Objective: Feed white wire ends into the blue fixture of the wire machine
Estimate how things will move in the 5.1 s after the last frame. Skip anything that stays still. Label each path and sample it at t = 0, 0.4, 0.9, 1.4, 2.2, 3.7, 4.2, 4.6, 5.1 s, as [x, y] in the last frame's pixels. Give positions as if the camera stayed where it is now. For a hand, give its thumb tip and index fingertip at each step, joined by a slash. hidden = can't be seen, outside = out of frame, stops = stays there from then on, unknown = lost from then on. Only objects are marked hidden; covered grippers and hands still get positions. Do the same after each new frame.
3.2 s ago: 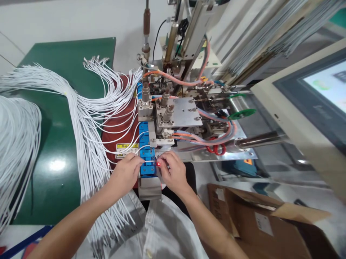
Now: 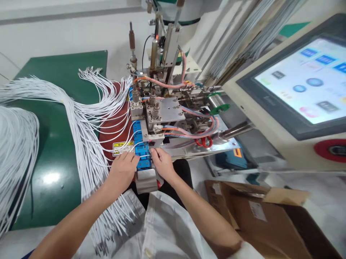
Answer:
white wire: [143, 156] [137, 145] stops
white wire: hidden hidden [146, 168] [151, 161] [149, 161] [146, 159] [144, 156] stops
left hand: [134, 161]/[138, 160] [127, 173]/[136, 165] [138, 170]/[140, 170] [149, 164]/[154, 161] [149, 163]/[154, 165] [148, 164]/[148, 158] [139, 160]/[145, 157] [136, 158]/[141, 158] [135, 158]/[142, 158]
right hand: [152, 149]/[155, 159] [165, 146]/[163, 156] [171, 154]/[161, 164] [158, 159]/[154, 160] [155, 161]/[153, 162] [151, 159]/[151, 162] [155, 155]/[154, 159] [153, 156]/[152, 159] [152, 153]/[152, 157]

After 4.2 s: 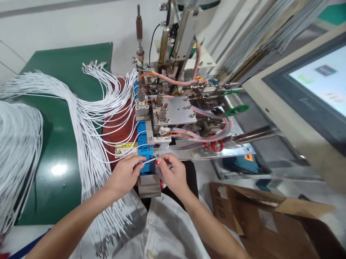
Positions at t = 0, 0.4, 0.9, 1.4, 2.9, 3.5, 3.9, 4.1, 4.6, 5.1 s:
white wire: [148, 161] [147, 159] [147, 159] [148, 160] [141, 145] stops
white wire: hidden hidden hidden hidden [158, 168] [156, 168] [154, 167] [154, 168] [155, 169] [151, 165]
left hand: [143, 164]/[149, 161] [139, 161]/[144, 162] [139, 161]/[145, 161] [138, 164]/[144, 163] [155, 171]/[159, 170] [153, 171]/[156, 172] [152, 170]/[153, 172] [153, 171]/[154, 173] [152, 173]/[155, 177] [149, 168]/[150, 169]
right hand: [160, 159]/[158, 163] [158, 159]/[157, 163] [157, 156]/[157, 161] [158, 154]/[159, 165] [166, 167]/[162, 167] [161, 168]/[159, 171] [161, 167]/[158, 167] [159, 167]/[158, 171] [159, 169]/[160, 174] [158, 166]/[154, 170]

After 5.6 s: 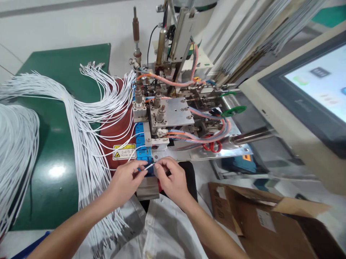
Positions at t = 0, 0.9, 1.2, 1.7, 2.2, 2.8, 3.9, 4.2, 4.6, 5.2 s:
white wire: [149, 167] [145, 161] [145, 161] [143, 155] [138, 148] stops
white wire: hidden hidden hidden hidden [135, 198] [154, 168] [151, 167] [151, 168] [150, 165] [151, 173]
left hand: [145, 171]/[147, 164] [138, 162]/[143, 164] [137, 162]/[142, 165] [133, 169]/[141, 162] [129, 191]/[127, 195] [151, 170]/[155, 170] [148, 170]/[150, 170] [149, 170]/[151, 172] [149, 168]/[150, 171] [150, 175]/[151, 181]
right hand: [158, 165]/[156, 169] [155, 157]/[156, 164] [156, 156]/[157, 166] [169, 152]/[164, 160] [173, 157]/[166, 166] [165, 164]/[159, 165] [155, 168]/[154, 170] [155, 167]/[154, 171] [154, 166]/[153, 170] [155, 173]/[155, 177]

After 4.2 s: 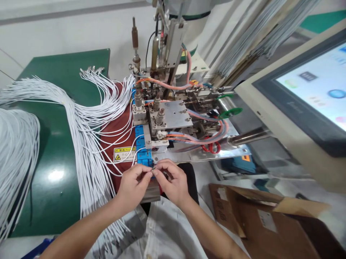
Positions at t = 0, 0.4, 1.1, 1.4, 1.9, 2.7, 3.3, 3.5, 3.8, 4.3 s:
white wire: [152, 170] [151, 167] [152, 175] [151, 169] [150, 170] [149, 166] [148, 165] stops
left hand: [150, 172]/[152, 174] [149, 170]/[150, 174] [151, 177]/[152, 183] [149, 171]/[151, 175] [148, 172]/[151, 175] [150, 170]/[150, 166] [141, 168]/[145, 168] [138, 165]/[143, 165] [138, 164]/[143, 165] [138, 167]/[142, 166]
right hand: [156, 169]/[155, 173] [155, 168]/[154, 172] [156, 175]/[156, 179] [155, 170]/[153, 171] [155, 170]/[154, 174] [154, 167]/[154, 170] [159, 163]/[157, 167] [158, 163]/[156, 167] [157, 161]/[157, 167] [156, 158]/[158, 167]

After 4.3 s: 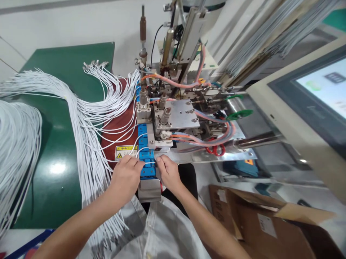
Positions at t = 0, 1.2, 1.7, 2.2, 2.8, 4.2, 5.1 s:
white wire: [149, 163] [141, 135] stops
white wire: hidden [159, 171] [155, 170] [155, 168] [154, 175] [149, 163] [141, 149]
left hand: [139, 166]/[144, 166] [156, 174]/[160, 172] [154, 172]/[156, 173] [152, 171]/[154, 173] [150, 177]/[152, 185] [140, 163]/[144, 165] [131, 186]/[134, 183]
right hand: [158, 157]/[160, 167] [167, 168]/[163, 168] [159, 168]/[159, 170] [159, 169]/[158, 172] [159, 174]/[157, 181] [159, 162]/[159, 167] [177, 155]/[170, 163]

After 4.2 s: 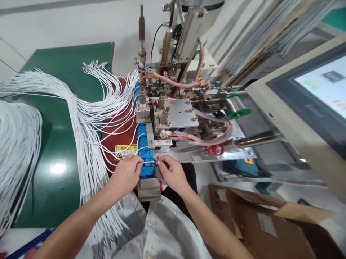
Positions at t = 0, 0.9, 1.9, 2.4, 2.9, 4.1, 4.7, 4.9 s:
white wire: [148, 163] [140, 149] stops
left hand: [140, 162]/[144, 164] [130, 185]/[134, 183] [148, 168]/[152, 166] [150, 169]/[155, 169] [149, 167]/[152, 167] [147, 167]/[149, 167] [147, 167]/[151, 164] [146, 166]/[149, 163]
right hand: [159, 161]/[158, 166] [176, 154]/[169, 162] [167, 167]/[162, 167] [161, 164]/[159, 169] [157, 167]/[155, 169] [154, 166]/[152, 173] [155, 164]/[154, 168] [155, 165]/[152, 169]

